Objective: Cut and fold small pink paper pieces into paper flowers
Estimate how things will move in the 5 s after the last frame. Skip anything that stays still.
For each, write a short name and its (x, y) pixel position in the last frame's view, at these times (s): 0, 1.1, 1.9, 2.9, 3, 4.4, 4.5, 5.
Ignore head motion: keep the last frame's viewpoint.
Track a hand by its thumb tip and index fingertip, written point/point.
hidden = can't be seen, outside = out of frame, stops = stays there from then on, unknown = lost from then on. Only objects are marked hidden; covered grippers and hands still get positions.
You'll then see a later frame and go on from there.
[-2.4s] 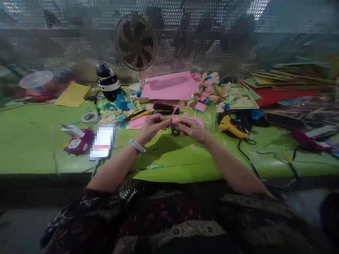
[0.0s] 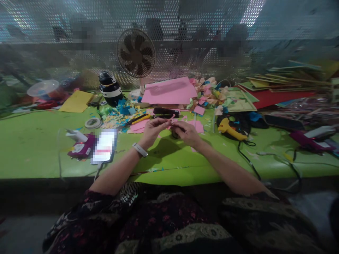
left hand: (172, 123)/(169, 122) (171, 122)/(168, 125) (171, 123)/(166, 125) (170, 123)/(167, 125) (168, 119)/(165, 122) (172, 132)/(171, 132) (172, 132)/(171, 132) (168, 122)/(169, 121)

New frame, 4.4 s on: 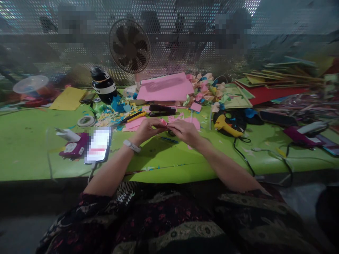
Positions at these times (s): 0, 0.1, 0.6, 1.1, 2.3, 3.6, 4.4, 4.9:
small folded pink paper flower: (165, 123) (165, 124) (164, 123) (163, 122) (162, 124) (158, 122) (167, 119) (168, 117)
left hand: (168, 130)/(167, 129) (168, 130)/(167, 129) (163, 120)/(165, 119) (160, 117)/(158, 117) (157, 126)/(160, 126) (158, 122)/(156, 123) (167, 125)/(166, 125) (165, 125)/(165, 117)
right hand: (169, 128)/(165, 128) (169, 129)/(165, 128) (169, 128)/(165, 126) (174, 121)/(170, 121) (180, 121)/(178, 123) (178, 119)/(177, 120) (171, 123)/(171, 117) (172, 120)/(174, 113)

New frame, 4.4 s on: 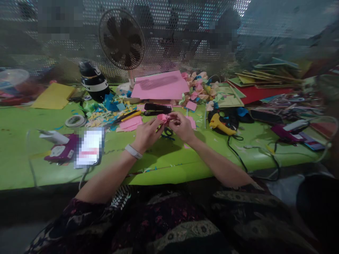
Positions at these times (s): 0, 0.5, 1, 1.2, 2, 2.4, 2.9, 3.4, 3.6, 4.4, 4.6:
yellow hot glue gun: (220, 125) (220, 125) (220, 125) (221, 123) (223, 117) (203, 111) (177, 122) stops
left hand: (163, 125)/(163, 124) (161, 124)/(161, 116) (164, 123)/(160, 123) (163, 122)/(158, 122) stops
right hand: (167, 122)/(167, 116) (169, 120)/(170, 112) (166, 124)/(166, 117) (189, 116)/(186, 112) (221, 124)/(227, 118) (193, 121)/(193, 119) (169, 129)/(169, 125) stops

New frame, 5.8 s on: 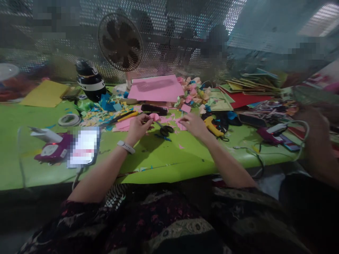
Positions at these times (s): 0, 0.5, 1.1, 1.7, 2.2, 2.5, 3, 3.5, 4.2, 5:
left hand: (155, 120)/(152, 121) (156, 120)/(153, 122) (158, 119)/(157, 121) (159, 119)/(154, 119) (158, 120)/(153, 118) (159, 122)/(153, 117) (160, 122)/(153, 118) (161, 124)/(153, 118) (161, 125)/(153, 118) (160, 122)/(156, 119)
right hand: (181, 121)/(181, 123) (168, 124)/(169, 124) (162, 122)/(161, 124) (161, 126)/(158, 124) (162, 126)/(157, 123) (162, 125)/(159, 122) (164, 122)/(163, 121) stops

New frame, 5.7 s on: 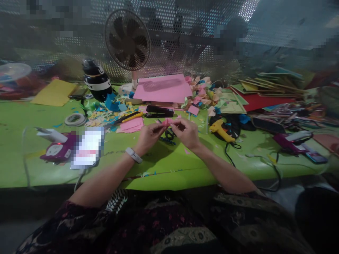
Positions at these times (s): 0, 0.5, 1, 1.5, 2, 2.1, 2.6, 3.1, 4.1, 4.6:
small folded pink paper flower: (167, 123) (167, 123) (167, 122) (167, 122) (169, 124) (169, 124) (169, 124) (168, 124) (167, 121) (155, 130)
left hand: (168, 128)/(168, 128) (169, 129)/(168, 129) (168, 128)/(168, 129) (166, 128)/(166, 129) (167, 130)/(166, 132) (167, 131)/(166, 132) (165, 129)/(166, 130) (160, 128)/(164, 125) (158, 126)/(157, 127) (148, 128)/(149, 129)
right hand: (170, 124)/(171, 126) (171, 124)/(170, 126) (169, 125)/(169, 127) (170, 128)/(170, 125) (171, 126)/(172, 121) (171, 126)/(172, 121) (171, 126)/(171, 120) (174, 129)/(170, 126) (177, 120)/(176, 124) (192, 113)/(192, 114)

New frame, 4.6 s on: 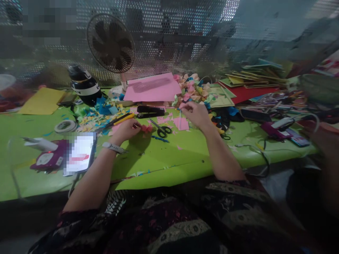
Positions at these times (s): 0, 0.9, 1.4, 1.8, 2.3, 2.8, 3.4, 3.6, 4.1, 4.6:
small folded pink paper flower: (146, 129) (142, 127) (142, 127) (142, 127) (142, 127) (144, 125) (148, 125) (150, 125) (151, 124) (150, 117)
left hand: (140, 129)/(141, 129) (128, 113)/(129, 112) (129, 117)/(131, 116) (131, 118)/(133, 116) (132, 118)/(134, 117) (134, 120)/(136, 119) (138, 126)/(143, 125) (141, 124)/(145, 122) (146, 128)/(151, 126) (148, 123)/(145, 121)
right hand: (182, 110)/(181, 110) (184, 118)/(185, 119) (163, 121)/(162, 122) (151, 127)/(150, 129) (149, 127)/(150, 125) (147, 127)/(149, 128) (154, 122)/(153, 123) (159, 117)/(157, 117) (159, 119)/(157, 119) (160, 111)/(158, 111)

